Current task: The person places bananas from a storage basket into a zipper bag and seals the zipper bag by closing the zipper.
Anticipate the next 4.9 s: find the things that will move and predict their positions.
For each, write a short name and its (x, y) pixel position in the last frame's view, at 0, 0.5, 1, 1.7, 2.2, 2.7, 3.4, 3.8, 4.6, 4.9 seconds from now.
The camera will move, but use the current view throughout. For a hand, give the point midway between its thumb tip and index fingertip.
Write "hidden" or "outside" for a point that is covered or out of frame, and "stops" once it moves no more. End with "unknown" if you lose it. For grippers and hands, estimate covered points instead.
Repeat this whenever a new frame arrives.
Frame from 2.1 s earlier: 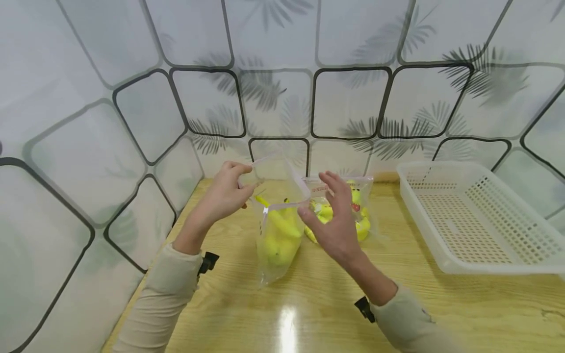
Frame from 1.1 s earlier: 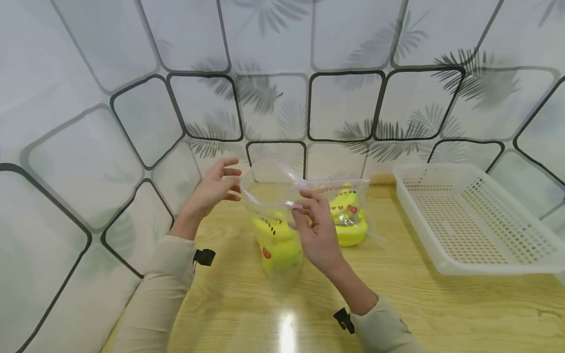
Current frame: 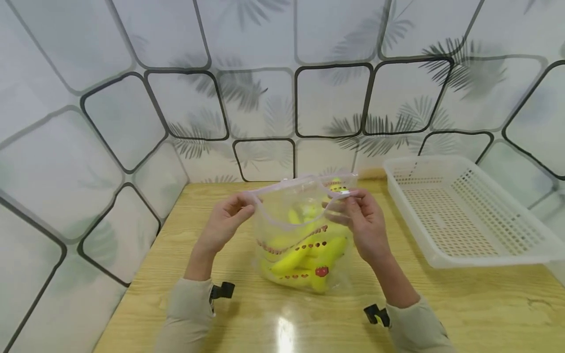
clear zipper bag of bananas: (300, 240) (313, 231) stops
left hand: (254, 204) (260, 190) (261, 192) (254, 191) (252, 193) (249, 195) (258, 194) (254, 192) stops
right hand: (345, 197) (377, 186) (372, 188) (364, 200) (368, 194) (371, 190) (374, 186) (370, 197) (364, 196) (361, 197)

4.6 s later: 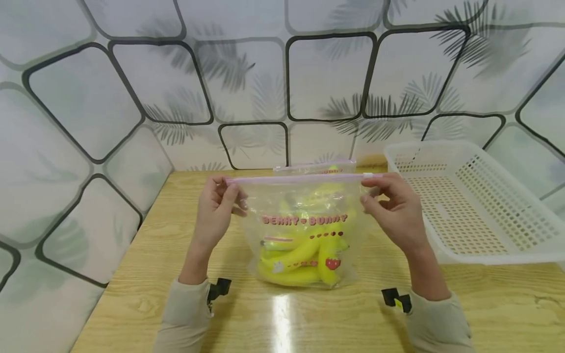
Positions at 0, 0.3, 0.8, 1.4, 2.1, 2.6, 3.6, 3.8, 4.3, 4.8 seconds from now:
clear zipper bag of bananas: (303, 233) (302, 233) (302, 235) (307, 244) (309, 244) (313, 243) (319, 250) (317, 248) (312, 245) (310, 247)
left hand: (237, 186) (237, 190) (257, 183) (360, 183) (363, 183) (350, 185) (343, 209) (339, 207) (328, 202) (328, 204)
right hand: (363, 191) (360, 193) (365, 190) (364, 187) (371, 183) (374, 182) (357, 214) (357, 213) (359, 204) (357, 209)

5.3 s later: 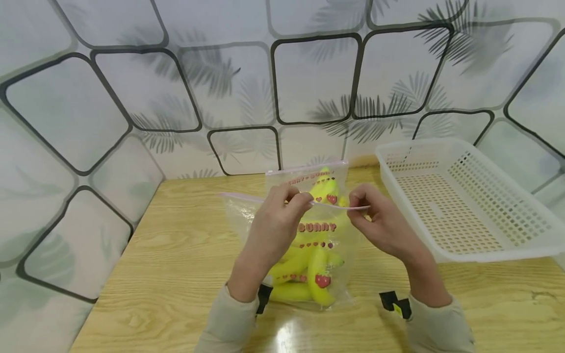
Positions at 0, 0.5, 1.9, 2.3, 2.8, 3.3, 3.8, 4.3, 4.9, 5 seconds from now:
left hand: (311, 203) (308, 202) (287, 201) (279, 200) (270, 201) (262, 201) (248, 201) (235, 202) (226, 201) (227, 200)
right hand: (350, 211) (344, 209) (349, 202) (349, 201) (350, 201) (351, 201) stops

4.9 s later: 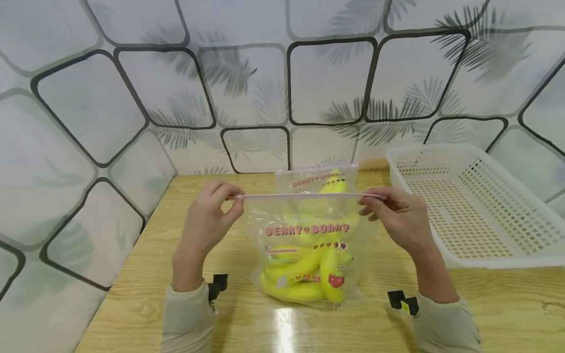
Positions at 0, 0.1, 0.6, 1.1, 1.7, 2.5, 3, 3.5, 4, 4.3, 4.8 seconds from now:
clear zipper bag of bananas: (307, 247) (308, 247) (308, 244) (308, 239) (322, 210) (294, 190) (274, 196) (252, 190) (235, 193) (233, 198) (232, 204)
left hand: (241, 197) (241, 196) (245, 196) (244, 192) (279, 208) (268, 203) (250, 216) (234, 200) (218, 213) (217, 218) (210, 218)
right hand: (363, 199) (364, 198) (364, 194) (348, 213) (374, 187) (326, 206) (309, 210) (285, 197) (269, 202) (264, 195) (261, 197)

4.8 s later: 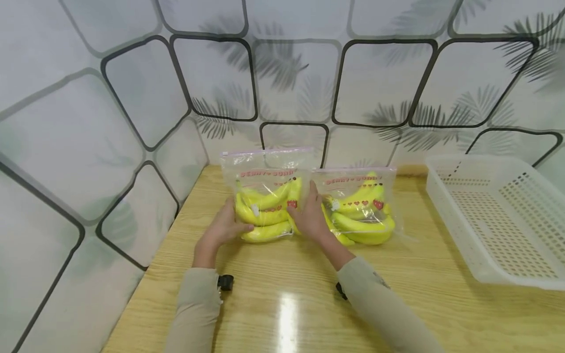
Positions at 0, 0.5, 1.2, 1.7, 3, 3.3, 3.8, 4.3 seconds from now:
left hand: (245, 210) (249, 209) (262, 207) (264, 208) (263, 209) (264, 209) (269, 206) unknown
right hand: (297, 194) (287, 206) (273, 208) (274, 208) unknown

